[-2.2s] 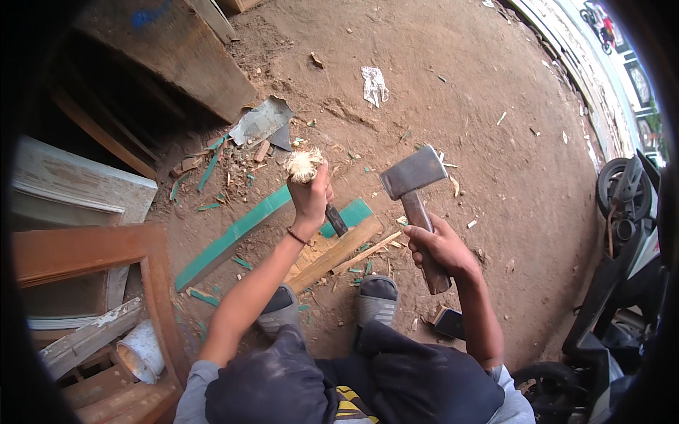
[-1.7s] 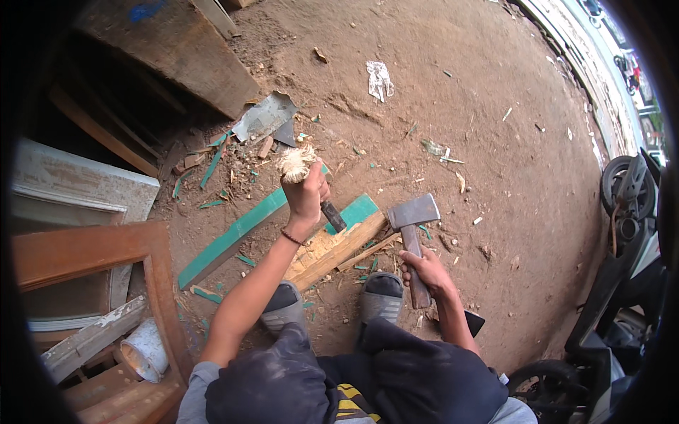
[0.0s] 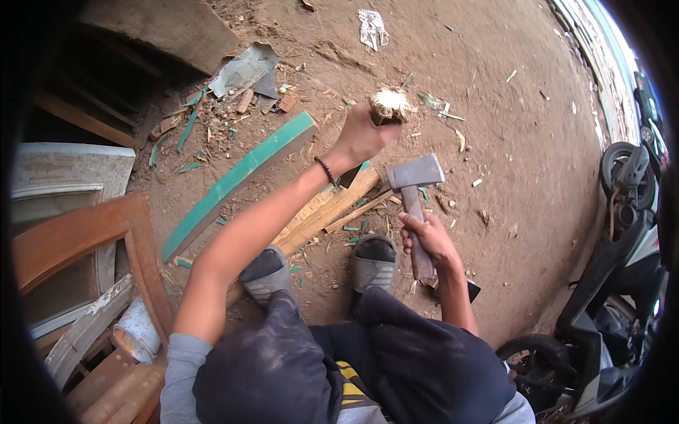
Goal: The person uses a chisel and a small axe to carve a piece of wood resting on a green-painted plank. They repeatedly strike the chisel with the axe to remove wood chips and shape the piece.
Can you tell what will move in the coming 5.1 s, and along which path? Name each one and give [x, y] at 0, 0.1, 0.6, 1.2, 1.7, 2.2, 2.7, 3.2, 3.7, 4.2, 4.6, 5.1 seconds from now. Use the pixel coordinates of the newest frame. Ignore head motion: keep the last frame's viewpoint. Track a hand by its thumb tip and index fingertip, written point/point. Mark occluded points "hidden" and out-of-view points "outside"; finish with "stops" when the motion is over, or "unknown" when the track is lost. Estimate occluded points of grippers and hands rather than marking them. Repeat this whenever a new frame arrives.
small axe with wooden handle: [413, 207] [443, 179] [468, 129] [502, 103] [482, 101] [483, 97] [468, 100] [467, 104] [453, 123] [458, 128] [462, 115] [435, 136]
left hand: [401, 123]/[398, 119] [405, 125]/[403, 117] [410, 125]/[412, 116] [413, 119]/[411, 115] [408, 124]/[405, 123] [405, 122]/[399, 124] [403, 123]/[396, 126] [412, 120]/[405, 123] [416, 119]/[409, 122] [410, 123]/[400, 128] [406, 126]/[397, 131] [398, 134]/[387, 140]
right hand: [400, 215]/[406, 220] [431, 186]/[433, 193] [463, 148]/[465, 148] [484, 107]/[483, 118] [464, 108]/[464, 112] [464, 100]/[464, 110] [454, 98]/[453, 106] [455, 110]/[457, 117] [452, 127]/[453, 130] [454, 136]/[459, 140] [451, 120]/[454, 123] [434, 145]/[440, 145]

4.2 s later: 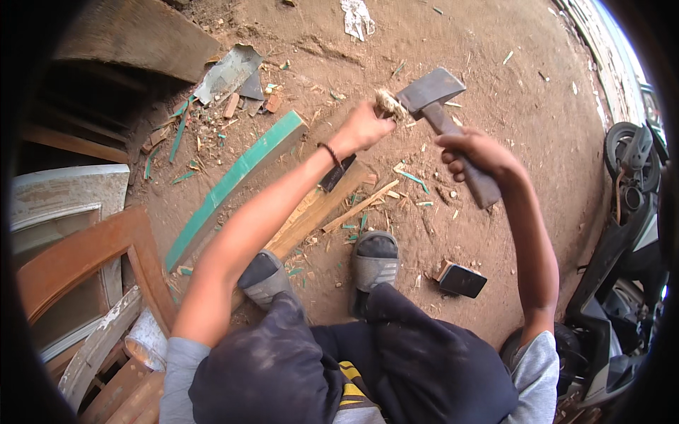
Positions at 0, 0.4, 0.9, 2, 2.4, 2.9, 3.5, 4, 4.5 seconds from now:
chisel with frayed wooden handle: [361, 141] [356, 146] [346, 158] [351, 153] [331, 158] [238, 202] [219, 207] [230, 201] [220, 198]
small axe with wooden handle: [446, 127] [449, 112] [420, 137] [458, 129] [424, 144] [421, 151] [398, 191] [402, 193] [404, 190]
left hand: [393, 124]/[384, 130] [390, 127]/[381, 133] [381, 136]/[370, 143] [381, 135]/[374, 137] [365, 135]/[361, 137] [255, 180]/[248, 191] [212, 177]/[209, 187] [217, 164]/[215, 177] [209, 160]/[213, 192]
right hand: [441, 137]/[447, 140] [437, 119]/[440, 121] [419, 148]/[426, 147] [450, 146]/[454, 143] [415, 172]/[421, 163] [407, 166]/[411, 165] [385, 204]/[388, 204] [388, 209]/[387, 213] [383, 213]/[385, 216]

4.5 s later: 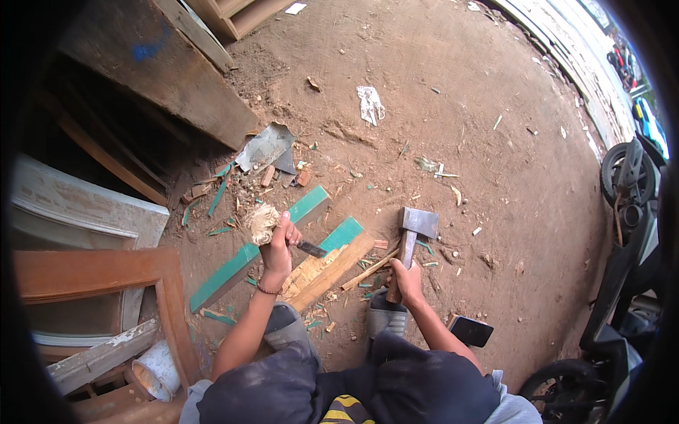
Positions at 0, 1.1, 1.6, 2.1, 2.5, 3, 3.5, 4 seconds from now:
chisel with frayed wooden handle: [289, 238] [298, 252] [315, 260] [306, 259] [315, 222] outside hidden hidden
small axe with wooden handle: [408, 245] [413, 253] [454, 305] [416, 261] [411, 254] [413, 256] [414, 263] hidden
left hand: [284, 213]/[284, 234] [305, 231]/[303, 247] [328, 244]/[329, 253] [321, 242]/[316, 259] [353, 183]/[340, 195] unknown
right hand: [393, 261]/[395, 264] [398, 275]/[405, 277] [421, 225]/[390, 218] [405, 263]/[424, 251] [392, 273]/[424, 248] [394, 274]/[424, 253] [398, 281]/[426, 260] unknown

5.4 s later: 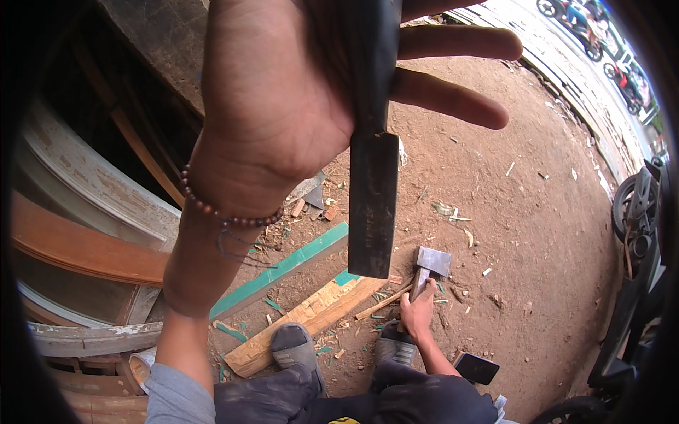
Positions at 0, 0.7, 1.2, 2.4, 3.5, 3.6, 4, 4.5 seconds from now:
chisel with frayed wooden handle: [372, 106] [377, 104] [381, 110] [306, 76] [317, 254] [322, 251] [333, 244] [339, 242]
left hand: outside outside outside outside [322, 239]/[322, 241] [330, 239]/[330, 239] [342, 228]/[343, 235] [346, 228]/[346, 233]
right hand: [408, 294]/[431, 279] [408, 295]/[432, 279] [408, 295]/[432, 279] [404, 299]/[427, 284] [392, 281]/[383, 285] [393, 280]/[384, 284] [395, 275]/[388, 279] [399, 275]/[391, 279]

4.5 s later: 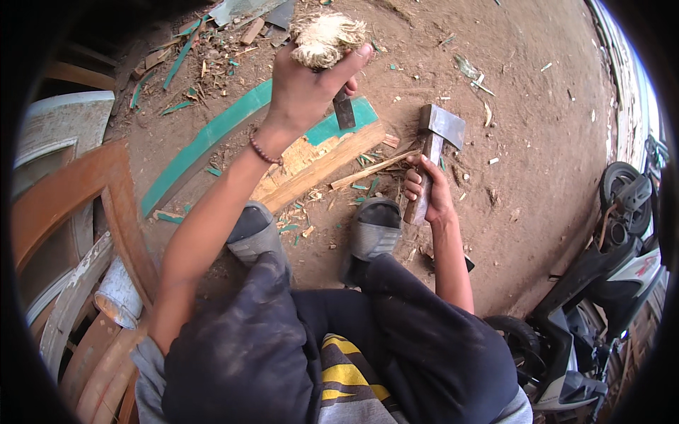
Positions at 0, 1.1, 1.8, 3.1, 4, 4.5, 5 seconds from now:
chisel with frayed wooden handle: [337, 85] [331, 108] [373, 105] [326, 107] [332, 109] hidden hidden
black smartphone: [467, 263] [467, 263] [457, 260] [490, 269] stops
left hand: [361, 53]/[355, 65] [325, 44]/[315, 84] [372, 43]/[362, 75] [324, 41]/[314, 80] [327, 45]/[318, 84] unknown
right hand: [424, 156]/[407, 159] [448, 232]/[459, 230] [470, 279]/[487, 255] [482, 288]/[508, 280] [482, 287]/[509, 279] [481, 285]/[504, 276] [481, 283]/[511, 276]

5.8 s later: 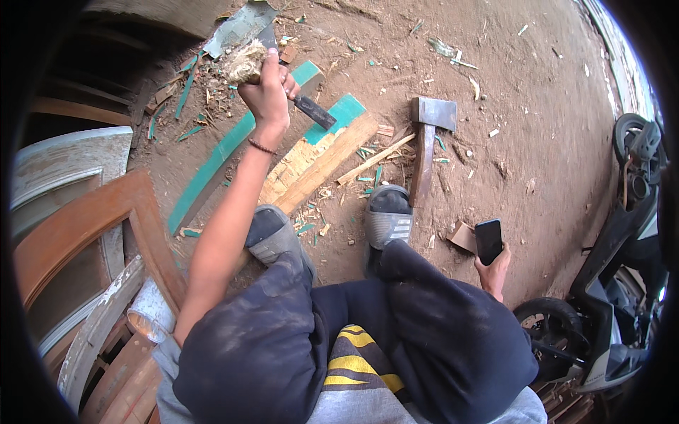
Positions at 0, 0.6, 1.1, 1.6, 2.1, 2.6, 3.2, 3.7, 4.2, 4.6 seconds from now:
chisel with frayed wooden handle: [289, 93] [273, 74] [276, 68] [276, 73] [280, 73] [269, 60] [274, 60] [289, 48] [296, 65] hidden
black smartphone: [489, 241] [485, 254] [493, 260] [506, 271] stops
left hand: [275, 47]/[276, 77] [263, 21]/[263, 58] [260, 10]/[260, 51] [267, 6]/[263, 45] [270, 10]/[266, 48] [259, 4]/[258, 36] [267, 18]/[272, 43] [286, 9]/[297, 26] [291, 25]/[300, 40] unknown
right hand: [481, 258]/[504, 241] [481, 272]/[503, 244] [490, 282]/[513, 254] [476, 196]/[488, 185] [441, 165]/[461, 160] [425, 147]/[443, 146] [421, 141]/[468, 119] [413, 141]/[466, 117] unknown

